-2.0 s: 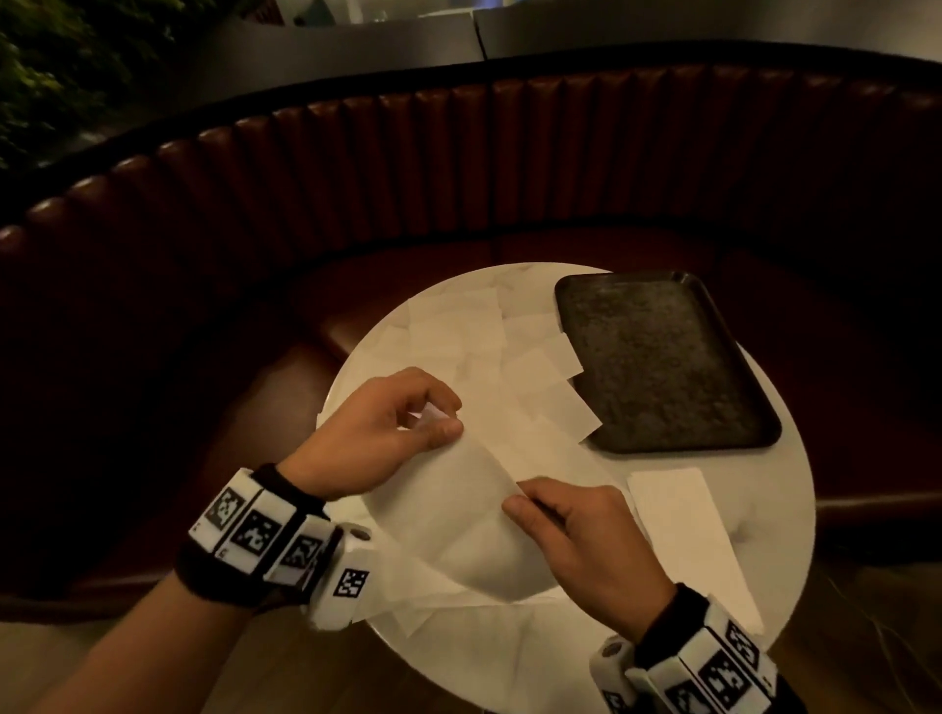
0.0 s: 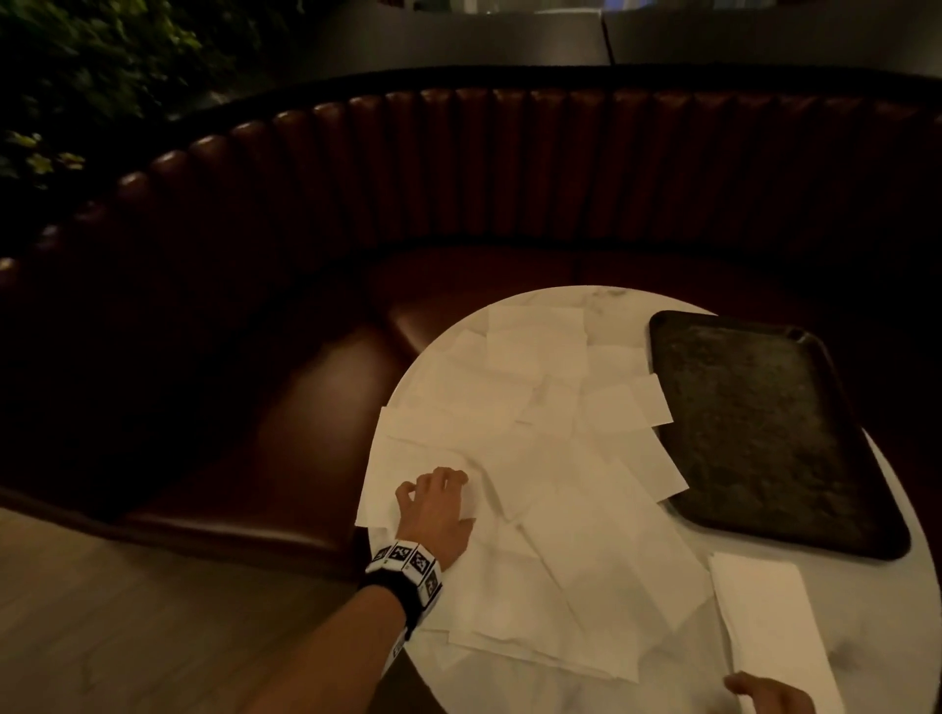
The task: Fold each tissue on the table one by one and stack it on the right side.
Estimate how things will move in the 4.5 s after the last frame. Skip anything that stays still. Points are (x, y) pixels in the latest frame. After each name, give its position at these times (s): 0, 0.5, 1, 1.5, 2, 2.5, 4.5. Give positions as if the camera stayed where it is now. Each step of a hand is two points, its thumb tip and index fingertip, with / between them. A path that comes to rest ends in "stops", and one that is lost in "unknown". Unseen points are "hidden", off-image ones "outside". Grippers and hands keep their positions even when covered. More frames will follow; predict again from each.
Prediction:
white paper tissue: hidden hidden (498, 526) (543, 550) (585, 581) (588, 585) (786, 651)

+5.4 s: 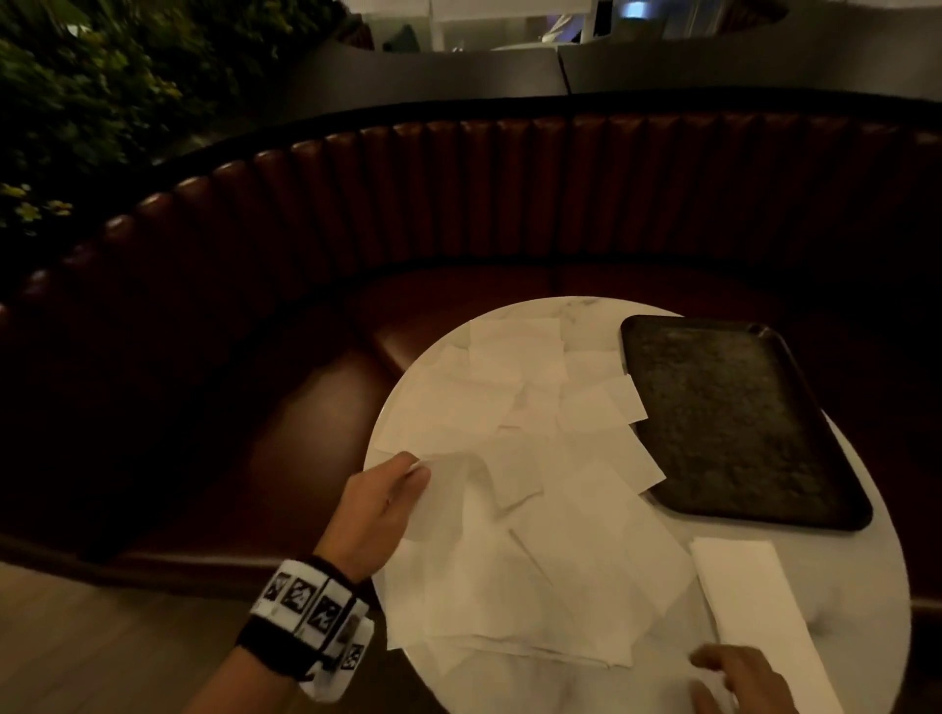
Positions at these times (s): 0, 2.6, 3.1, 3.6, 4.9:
white paper tissue: (512, 468) (512, 468) (497, 466) (471, 458) (500, 508)

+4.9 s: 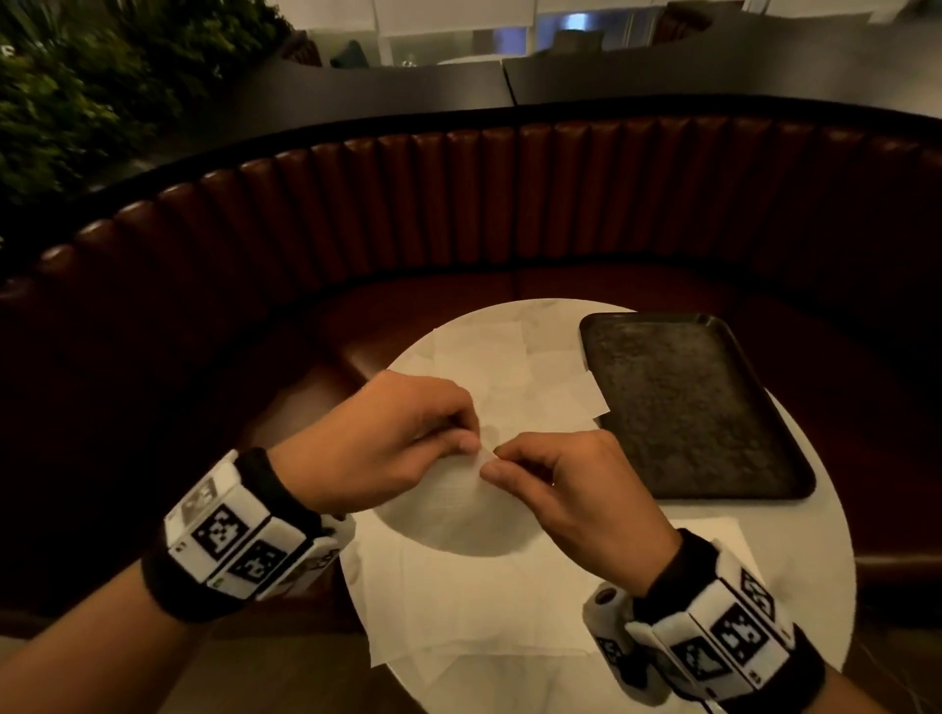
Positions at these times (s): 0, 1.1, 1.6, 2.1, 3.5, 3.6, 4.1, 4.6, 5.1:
white paper tissue: (459, 508) (760, 614) (734, 572) stops
white paper tissue: hidden hidden hidden hidden hidden (503, 430) (557, 560) (680, 558) (587, 591)
left hand: (483, 443)/(480, 447) (736, 528)/(739, 530) unknown
right hand: (482, 465)/(483, 474) (800, 662)/(804, 666) unknown

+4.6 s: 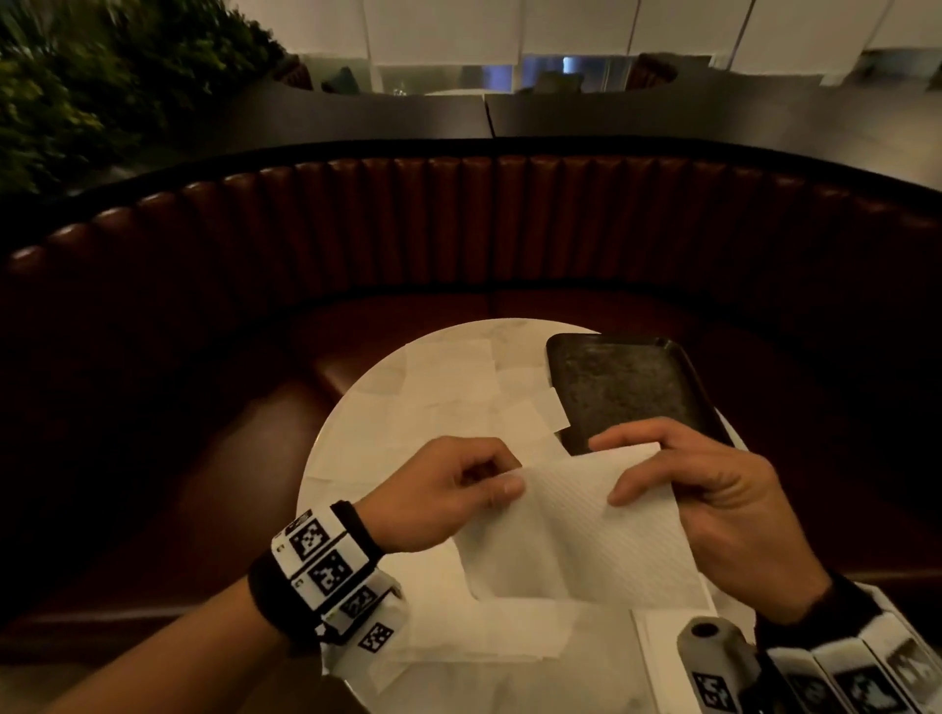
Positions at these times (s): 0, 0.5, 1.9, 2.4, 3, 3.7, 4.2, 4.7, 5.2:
white paper tissue: (581, 530) (500, 559) (702, 616) (675, 591) (675, 591) (675, 591) (675, 591) (675, 591) hidden
white paper tissue: (552, 536) (552, 536) (552, 536) (552, 536) (552, 536) (506, 513) (481, 572) (547, 609) (689, 635)
left hand: (521, 481)/(525, 488) (533, 501)/(530, 496) (688, 541)/(681, 533) (488, 567)/(476, 533) (488, 518)/(465, 496) (503, 489)/(501, 493) (472, 482)/(477, 458) (548, 489)/(552, 491) (704, 548)/(699, 541)
right hand: (624, 508)/(616, 510) (499, 504)/(499, 483) (737, 656)/(743, 647) (675, 669)/(689, 635) (528, 634)/(522, 615) (525, 515)/(535, 475) (475, 509)/(469, 512) (616, 653)/(612, 664) (747, 675)/(750, 662)

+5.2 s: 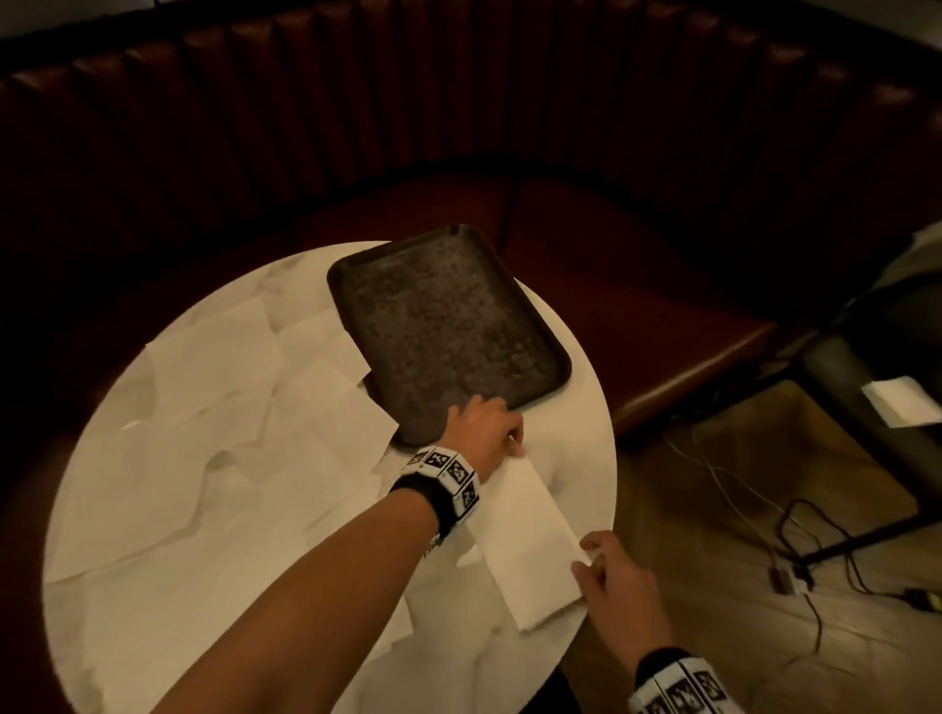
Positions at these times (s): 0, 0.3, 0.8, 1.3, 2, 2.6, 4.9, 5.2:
white paper tissue: (527, 542) (529, 539) (506, 506) (506, 506) (506, 506) (506, 506) hidden hidden
white paper tissue: hidden hidden (286, 471) (270, 472) (213, 513) (168, 601) (498, 494) (498, 494)
left hand: (522, 450)/(517, 443) (517, 450)/(510, 433) (263, 639)/(252, 604) (200, 697)/(186, 665) (121, 586)/(169, 561) (131, 623)/(65, 591) (326, 466)/(314, 448) (290, 624)/(263, 591)
right hand: (576, 561)/(578, 547) (570, 550)/(576, 531) (460, 542)/(459, 514) (251, 445)/(237, 414) (253, 463)/(247, 460) (231, 712)/(182, 659) (541, 542)/(548, 527) (377, 428)/(396, 405)

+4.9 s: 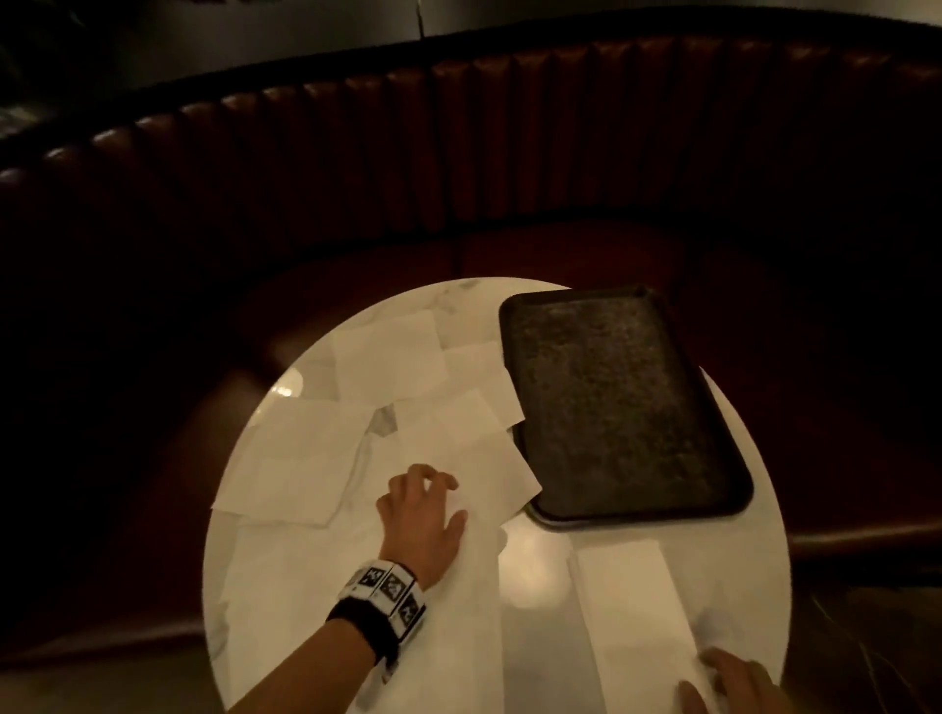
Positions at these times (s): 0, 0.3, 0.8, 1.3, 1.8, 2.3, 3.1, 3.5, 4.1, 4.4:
white paper tissue: (486, 474) (486, 474) (433, 493) (414, 634) outside outside (653, 684) (644, 673) (657, 670) (640, 649)
left hand: (464, 510)/(455, 485) (396, 660)/(382, 616) (325, 653)/(334, 629) (351, 614)/(358, 537) (302, 634)/(316, 615) outside/(273, 667) (691, 576)/(688, 568) (672, 565)/(668, 557) (646, 566)/(646, 525) (526, 544)/(535, 509)
right hand: (672, 694)/(689, 683) (522, 489)/(543, 469) (482, 494)/(485, 502) (484, 628)/(461, 575) (510, 606)/(499, 570) outside outside outside outside/(728, 679) outside/(713, 708)

